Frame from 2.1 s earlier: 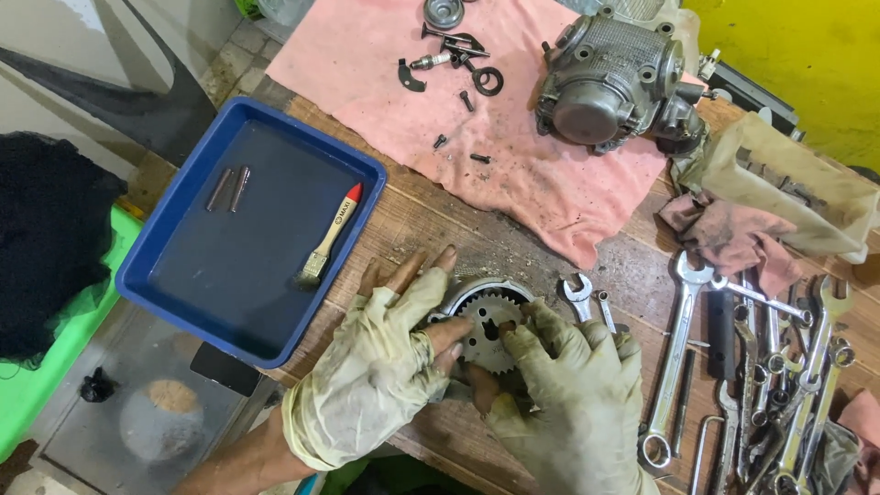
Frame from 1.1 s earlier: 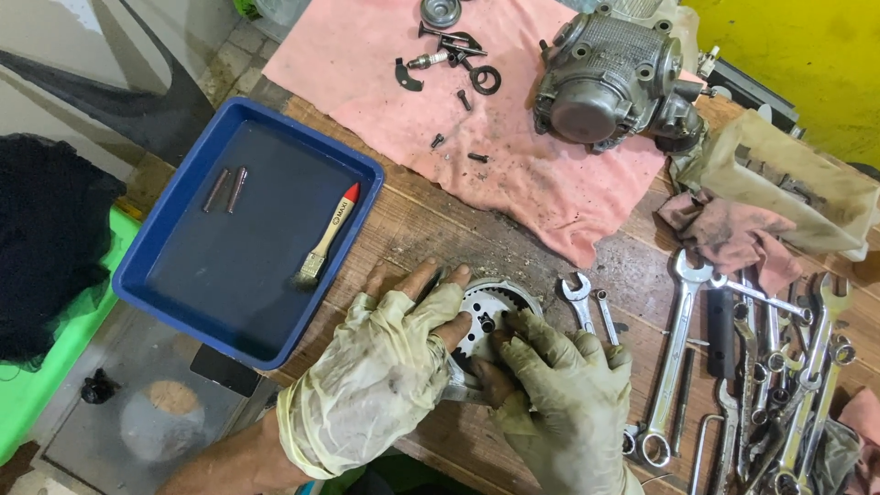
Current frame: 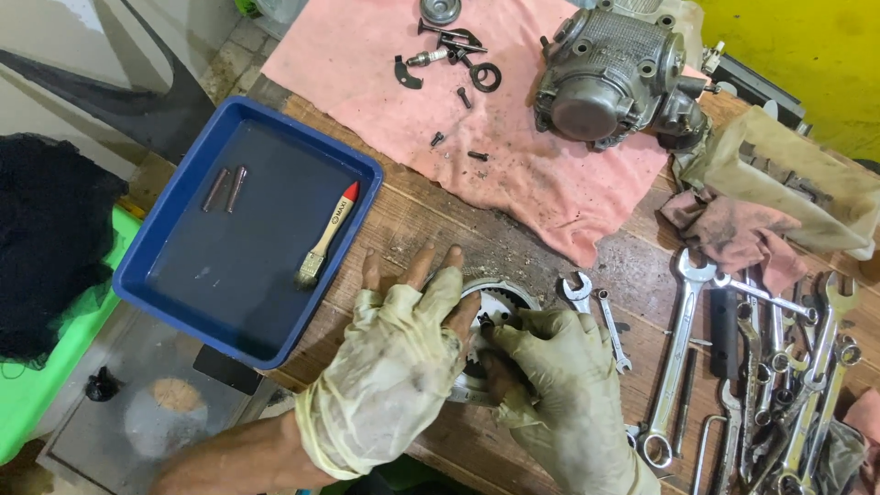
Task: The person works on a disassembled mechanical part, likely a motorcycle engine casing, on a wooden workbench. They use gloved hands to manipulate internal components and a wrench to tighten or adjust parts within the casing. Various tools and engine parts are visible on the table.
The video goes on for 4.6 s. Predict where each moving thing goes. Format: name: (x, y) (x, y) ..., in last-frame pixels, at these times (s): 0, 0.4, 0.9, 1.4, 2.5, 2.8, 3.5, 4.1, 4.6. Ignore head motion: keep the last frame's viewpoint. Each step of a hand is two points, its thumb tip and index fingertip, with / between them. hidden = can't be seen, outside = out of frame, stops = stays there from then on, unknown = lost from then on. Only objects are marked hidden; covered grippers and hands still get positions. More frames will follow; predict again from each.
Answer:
finned engine cylinder head with round opening: (481, 342) (485, 343) (486, 346) (492, 346) (505, 349) (498, 348) (495, 347) stops
medium silver combination wrench: (582, 304) (582, 304) (582, 304) (582, 304) (594, 341) (603, 345) (757, 456) (625, 439) (617, 428)
left hand: (461, 350)/(477, 295) (454, 331)/(481, 285) (449, 335)/(476, 282) (476, 349)/(482, 289) (491, 330)/(482, 267) (483, 334)/(498, 268) (478, 327)/(497, 270) (473, 332)/(498, 271) (470, 331)/(498, 272)
right hand: (492, 353)/(506, 355) (489, 363)/(492, 342) (484, 358)/(489, 348) (546, 373)/(527, 340) (609, 381)/(604, 356) (602, 375)/(591, 361) (751, 478)/(770, 450) (593, 433)/(598, 398) (564, 393)/(586, 386)

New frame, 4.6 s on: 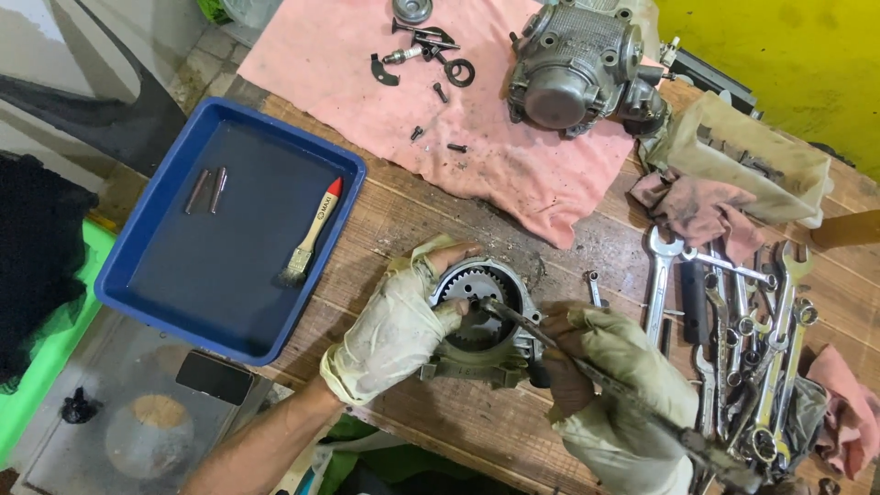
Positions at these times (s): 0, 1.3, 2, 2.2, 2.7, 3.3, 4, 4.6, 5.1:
medium silver combination wrench: (601, 381) (619, 380) (600, 373) (617, 378) (597, 387) (573, 389) (621, 382) (609, 389) (611, 386)
right hand: (551, 352)/(570, 341) (603, 343)/(563, 328) (539, 351)/(570, 321) (594, 331)/(549, 337) (565, 345)/(529, 343) (503, 403)/(540, 340) (575, 344)/(541, 331) (584, 345)/(561, 330) (579, 341)/(557, 351)

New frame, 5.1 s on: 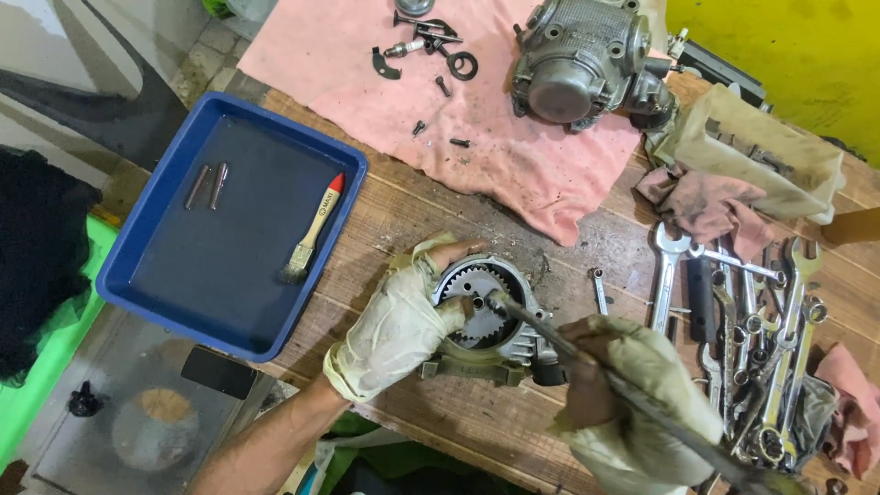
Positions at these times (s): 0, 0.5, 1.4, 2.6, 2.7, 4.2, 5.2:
medium silver combination wrench: (619, 385) (613, 389) (613, 385) (681, 389) (677, 392) (658, 392) (668, 388)
left hand: (462, 307)/(489, 245) (467, 304)/(489, 244) (464, 294)/(484, 237) (465, 301)/(502, 238) (463, 300)/(501, 237) (463, 302)/(496, 238) (471, 322)/(509, 243)
right hand: (587, 339)/(563, 349) (560, 349)/(575, 326) (546, 382)/(587, 331) (641, 371)/(628, 349) (638, 366)/(619, 345) (614, 344)/(587, 334) (640, 336)/(591, 312)

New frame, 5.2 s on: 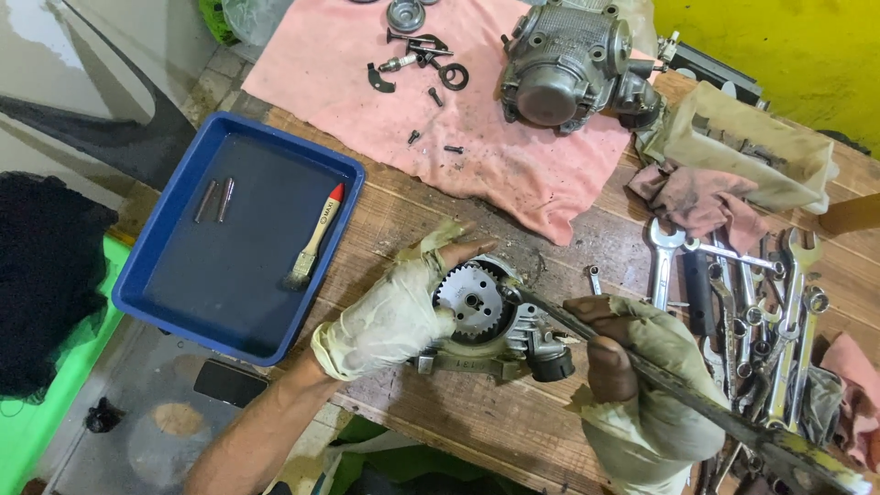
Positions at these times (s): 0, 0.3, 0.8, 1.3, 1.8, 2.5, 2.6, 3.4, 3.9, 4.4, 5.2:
silver toothed cam sprocket: (470, 301) (472, 301) (470, 300) (470, 301) (473, 299) (482, 304) (485, 304) (491, 304) (483, 305) stops
finned engine cylinder head with round opening: (480, 319) (480, 318) (478, 319) (479, 319) (478, 318) (487, 321) (490, 320) (499, 326) (495, 325) (479, 322) (487, 328)
medium silver combination wrench: (656, 375) (653, 369) (620, 379) (649, 368) (621, 360) (693, 380) (701, 385) (721, 422) (667, 400) (624, 381) (668, 375)
left hand: (464, 319)/(497, 242) (467, 301)/(489, 240) (455, 299)/(487, 239) (450, 304)/(492, 245) (459, 292)/(486, 239) (470, 331)/(489, 261) (459, 304)/(500, 258) (502, 323)/(457, 275) (487, 328)/(457, 266) (450, 294)/(454, 279) (447, 306)/(437, 224)
right hand: (626, 326)/(580, 306) (631, 321)/(579, 302) (562, 341)/(570, 333) (602, 324)/(584, 318) (594, 313)/(557, 299) (661, 338)/(624, 322) (652, 348)/(647, 344) (704, 382)/(664, 359) (604, 356)/(615, 343) (550, 328)/(552, 318) (621, 340)/(634, 330)

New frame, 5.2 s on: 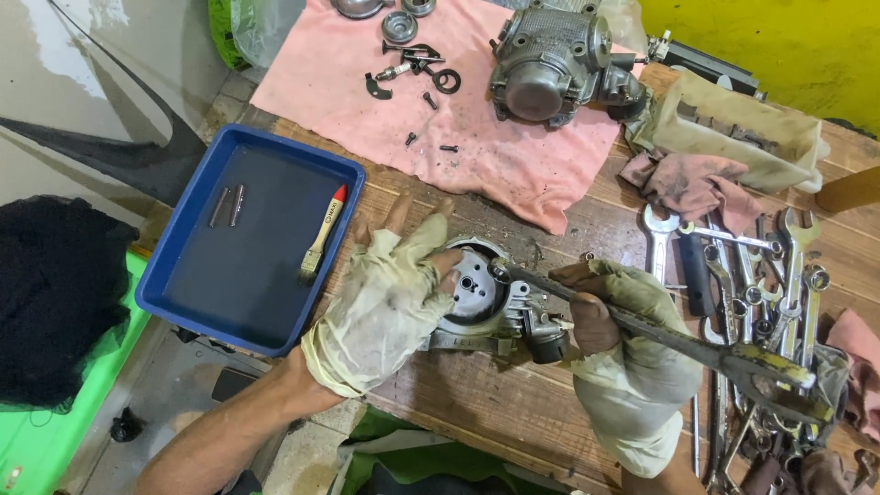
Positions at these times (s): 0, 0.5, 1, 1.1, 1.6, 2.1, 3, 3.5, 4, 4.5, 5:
silver toothed cam sprocket: (469, 285) (470, 282) (471, 280) (469, 279) (468, 277) (466, 277) (467, 258) (466, 255) (461, 267) (456, 282) (463, 273)
finned engine cylinder head with round opening: (477, 301) (479, 299) (480, 301) (479, 300) (476, 297) (473, 294) (472, 262) (468, 268) (463, 281) (458, 297) (465, 287)
medium silver combination wrench: (639, 326) (669, 323) (602, 262) (581, 273) (569, 278) (576, 266) stops
small dark bolt: (428, 69) (428, 69) (428, 69) (428, 69) (428, 69) (428, 69) (418, 56) (431, 107) (448, 175) (471, 270) (503, 273)
left hand: (437, 280)/(427, 209) (463, 291)/(459, 233) (487, 286)/(489, 217) (482, 289)/(490, 224) (455, 273)/(483, 222) (455, 238)/(474, 216) (464, 248)/(482, 211) (449, 257)/(474, 211) (437, 269)/(471, 213) (442, 278)/(472, 221) (439, 270)/(474, 217)
right hand: (602, 304)/(612, 292) (615, 299)/(639, 282) (576, 266)/(592, 238) (557, 270)/(567, 244) (565, 278)/(556, 257) (506, 200)/(481, 153) (429, 65)/(418, 58) (447, 85)/(437, 64) (496, 277)/(489, 250) (473, 284)/(461, 262) (502, 277)/(500, 257)

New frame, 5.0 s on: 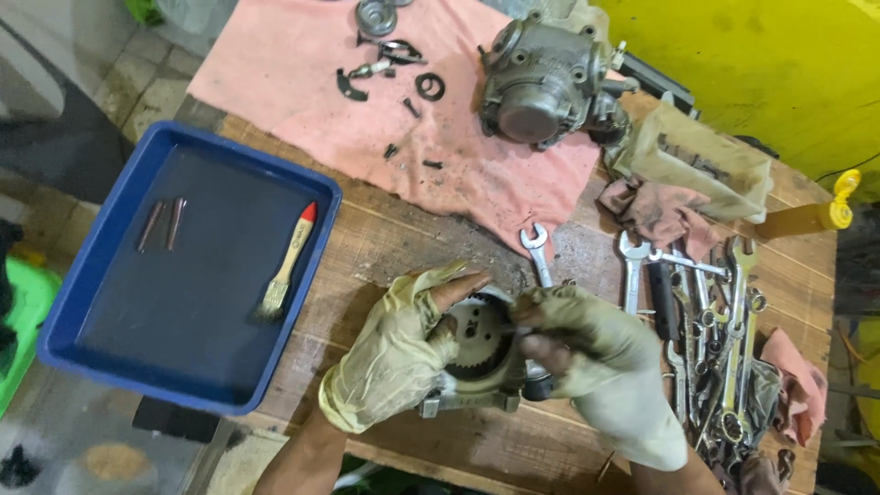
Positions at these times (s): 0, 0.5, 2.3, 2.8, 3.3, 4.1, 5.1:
silver toothed cam sprocket: (473, 334) (467, 342) (337, 329) (395, 327) (526, 314) (470, 334) (461, 337)
finned engine cylinder head with round opening: (476, 351) (472, 362) (350, 338) (409, 336) (534, 331) (474, 350) (464, 355)
small dark bolt: (512, 330) (619, 315) hidden hidden hidden (480, 313) hidden
left hand: (442, 326)/(486, 274) (438, 335)/(474, 290) (314, 258)/(354, 268) (378, 297)/(400, 271) (517, 295)/(532, 264) (455, 314)/(488, 265) (436, 301)/(472, 264)
right hand: (519, 344)/(521, 326) (636, 328)/(637, 301) outside unknown

